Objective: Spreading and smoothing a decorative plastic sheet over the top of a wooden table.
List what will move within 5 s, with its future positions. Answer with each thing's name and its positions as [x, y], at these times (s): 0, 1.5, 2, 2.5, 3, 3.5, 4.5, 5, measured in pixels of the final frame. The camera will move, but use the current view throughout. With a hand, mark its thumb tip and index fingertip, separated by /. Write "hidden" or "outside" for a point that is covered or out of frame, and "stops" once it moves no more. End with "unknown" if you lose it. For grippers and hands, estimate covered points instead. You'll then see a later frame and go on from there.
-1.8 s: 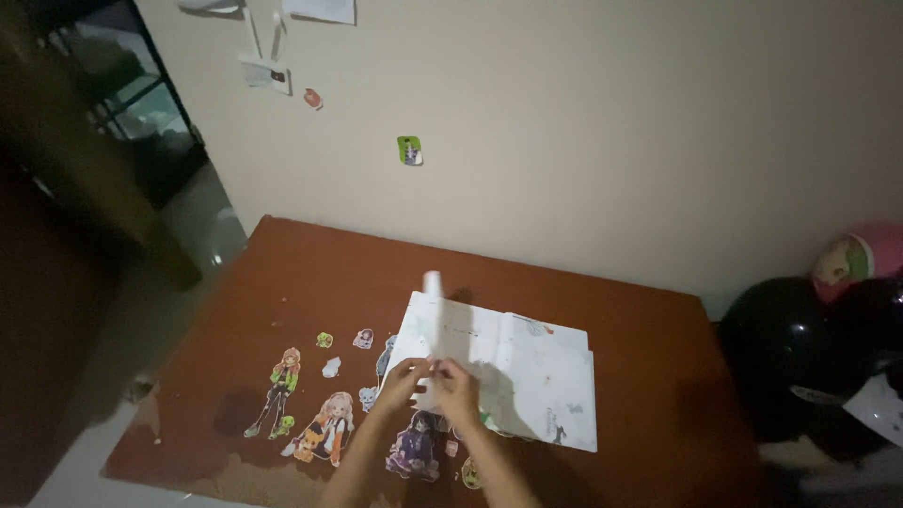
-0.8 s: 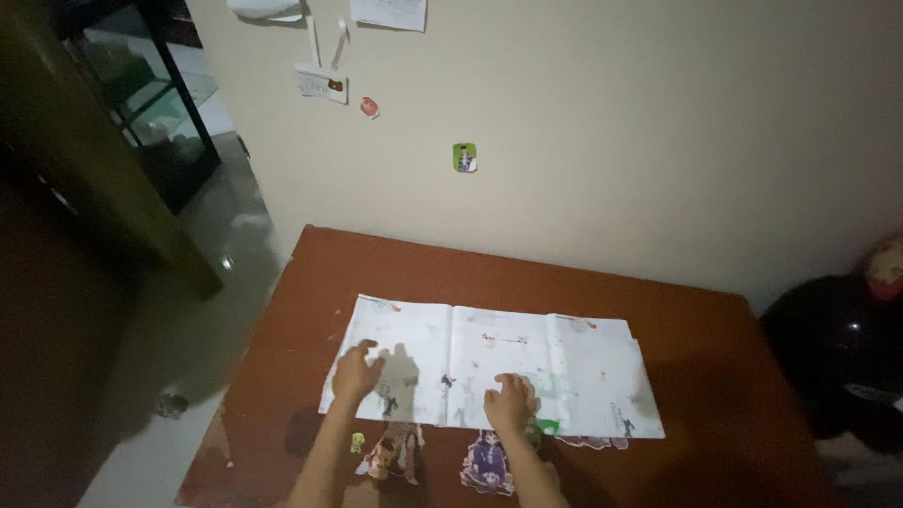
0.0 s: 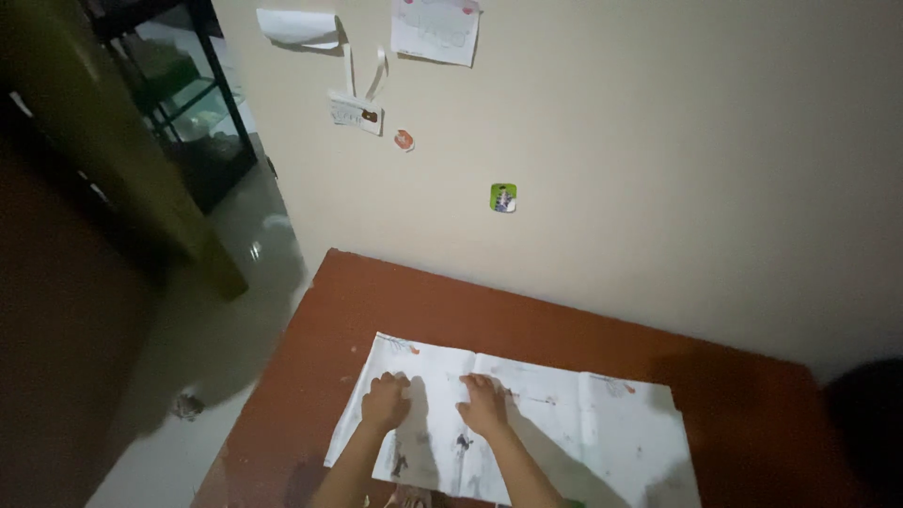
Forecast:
white plastic sheet with animal prints: [515, 430] [529, 386] [543, 406] [576, 402] [554, 422] [536, 426] [481, 419] [457, 410]
left hand: [408, 404]/[408, 386] [404, 350]/[405, 343] [425, 328]/[426, 326] [387, 313]/[390, 305] [444, 375]/[488, 365] [459, 372]/[452, 359] [341, 352]/[319, 337] [369, 429]/[354, 420]
right hand: [460, 406]/[464, 378] [557, 350]/[562, 348] [624, 377]/[634, 380] [715, 403]/[718, 407] [695, 383]/[696, 386] [681, 376]/[683, 377] [745, 399]/[738, 411] [534, 451]/[615, 428]

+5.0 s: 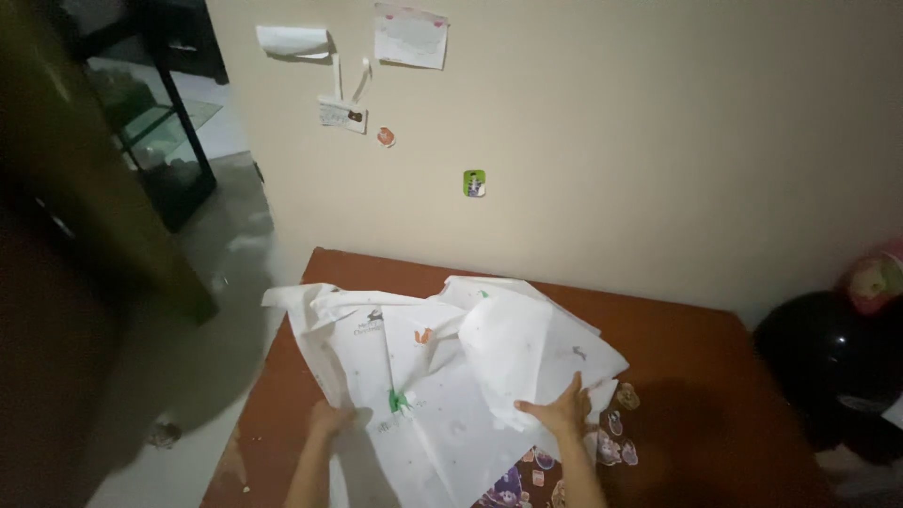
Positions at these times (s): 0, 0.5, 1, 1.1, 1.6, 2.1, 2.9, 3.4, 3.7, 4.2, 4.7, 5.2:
white plastic sheet with animal prints: [444, 378] [450, 390] [445, 387] [446, 385] [430, 388] [430, 390] [436, 406] [453, 405] [467, 415] [478, 424] [478, 453] [475, 436]
left hand: [363, 408]/[347, 404] [318, 374]/[302, 378] [292, 381]/[252, 379] [301, 382]/[250, 367] [417, 416]/[416, 398] [520, 474]/[506, 439] outside/[543, 506] outside [501, 501]/[498, 484] [509, 457]/[511, 451] outside/[529, 479] [543, 467]/[522, 439]
right hand: [517, 403]/[583, 373] [597, 350]/[597, 345] [607, 369]/[620, 361] [595, 369]/[623, 355] [633, 448]/[646, 458] [619, 448]/[638, 462] [631, 473]/[636, 482] [662, 469]/[656, 458] [721, 431]/[707, 415] [677, 467]/[651, 448] [621, 502]/[596, 489] [669, 463]/[707, 444]

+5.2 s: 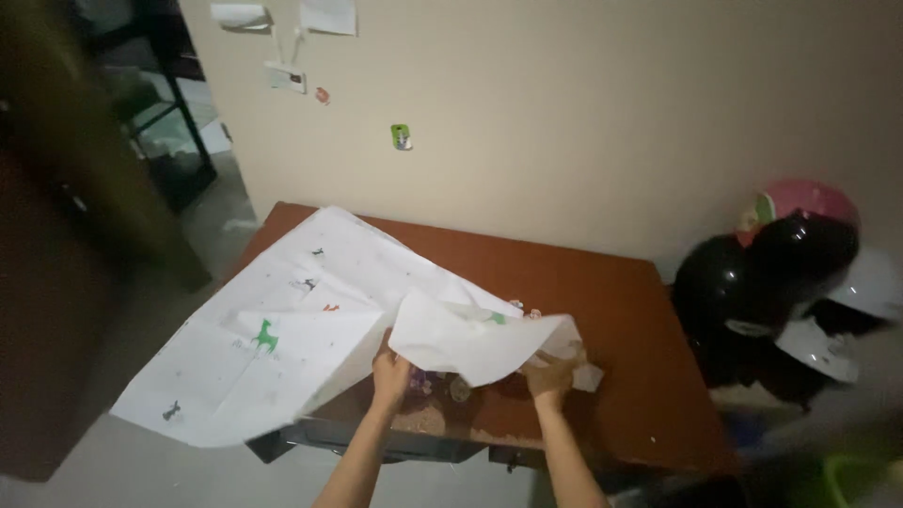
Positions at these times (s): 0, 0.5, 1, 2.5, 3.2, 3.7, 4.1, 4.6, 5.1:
white plastic sheet with animal prints: [364, 322] [364, 305] [426, 290] [460, 281] [462, 299] [449, 315] [428, 318] [489, 278] [509, 317]
left hand: [410, 338]/[402, 324] [382, 317]/[379, 314] [283, 359]/[283, 343] [429, 369]/[407, 395] [514, 366]/[505, 354] [502, 378]/[493, 365] [415, 364]/[412, 352] [292, 308]/[279, 302] [319, 369]/[321, 353]
right hand: [533, 351]/[569, 338] [548, 285]/[534, 285] [602, 210]/[589, 204] [551, 249]/[513, 240] [508, 250]/[493, 244] [524, 258]/[509, 252] [541, 279]/[522, 275] [559, 293]/[540, 289] [588, 297]/[567, 295]

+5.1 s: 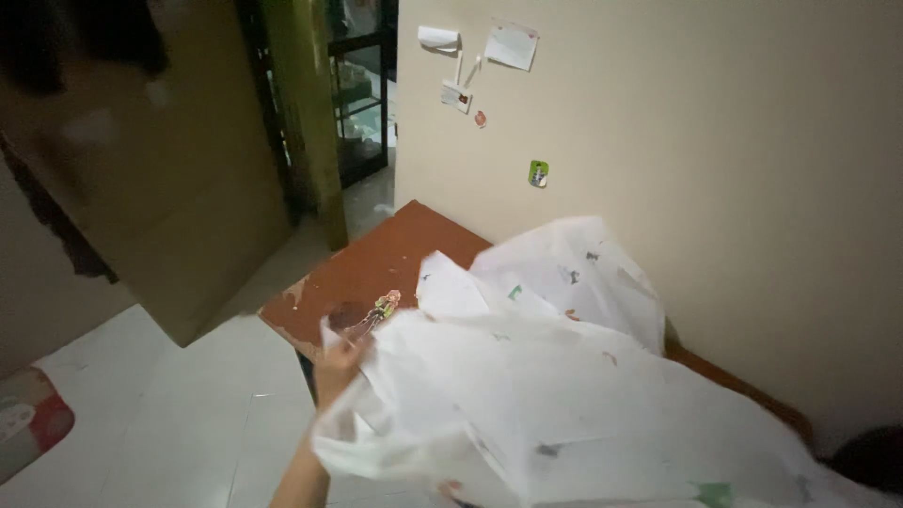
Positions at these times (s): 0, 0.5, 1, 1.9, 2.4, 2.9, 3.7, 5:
white plastic sheet with animal prints: [550, 381] [588, 388] [577, 409] [545, 407] [545, 409] [534, 415] [520, 438] [473, 404]
left hand: [361, 345]/[367, 332] [452, 442]/[471, 403] [433, 455]/[411, 407] [404, 433]/[396, 422] unknown
right hand: [652, 403]/[631, 390] [709, 493]/[683, 473] [697, 470]/[679, 458] outside outside outside/[637, 506] outside [549, 449]/[563, 428]

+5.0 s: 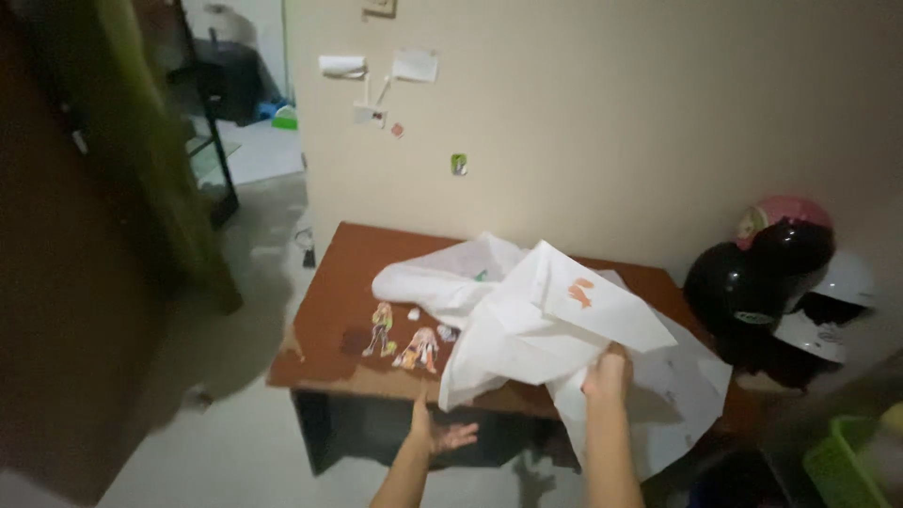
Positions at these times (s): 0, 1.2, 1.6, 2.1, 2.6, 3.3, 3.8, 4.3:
white plastic sheet with animal prints: [543, 332] [476, 298] [438, 324] [427, 326] [409, 337] [410, 338] [433, 324] [446, 327]
left hand: [425, 386]/[455, 408] [383, 191]/[391, 191] [305, 251]/[290, 240] [285, 349]/[267, 349] [237, 320]/[231, 311] [338, 332]/[340, 311] [443, 354]/[445, 336] [492, 355]/[494, 338]
right hand: [617, 322]/[608, 312] [491, 393]/[497, 388] [438, 388]/[444, 386] [373, 378]/[390, 369] [353, 380]/[364, 376] [407, 382]/[433, 375] [532, 438]/[547, 438] [596, 447]/[614, 445]

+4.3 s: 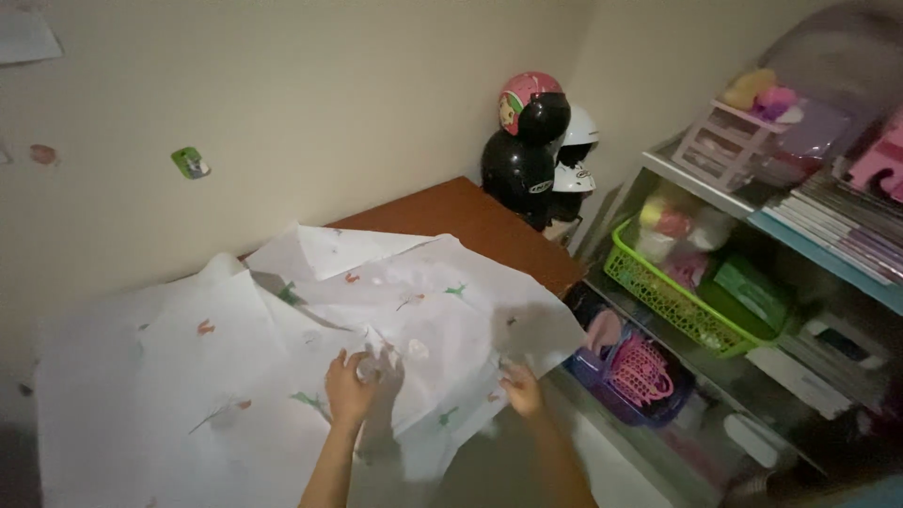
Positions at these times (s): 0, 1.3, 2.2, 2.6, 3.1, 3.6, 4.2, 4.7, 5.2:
white plastic sheet with animal prints: [296, 374] [309, 350] [323, 354] [321, 356] [338, 339] [344, 329] [365, 292] [370, 285] [372, 294]
left hand: [376, 371]/[366, 352] [346, 301]/[332, 292] [348, 301]/[338, 294] [346, 313]/[330, 307] [347, 315]/[314, 320] [381, 318]/[348, 319] [436, 282]/[406, 268] [448, 269]/[431, 252] [461, 268]/[435, 247]
right hand: [499, 376]/[508, 363] [448, 268]/[458, 253] [426, 251]/[425, 240] [427, 247]/[426, 243] [480, 218]/[486, 230] [498, 231]/[511, 226] [486, 226]/[480, 219] [480, 211]/[478, 199] [473, 216]/[478, 220]

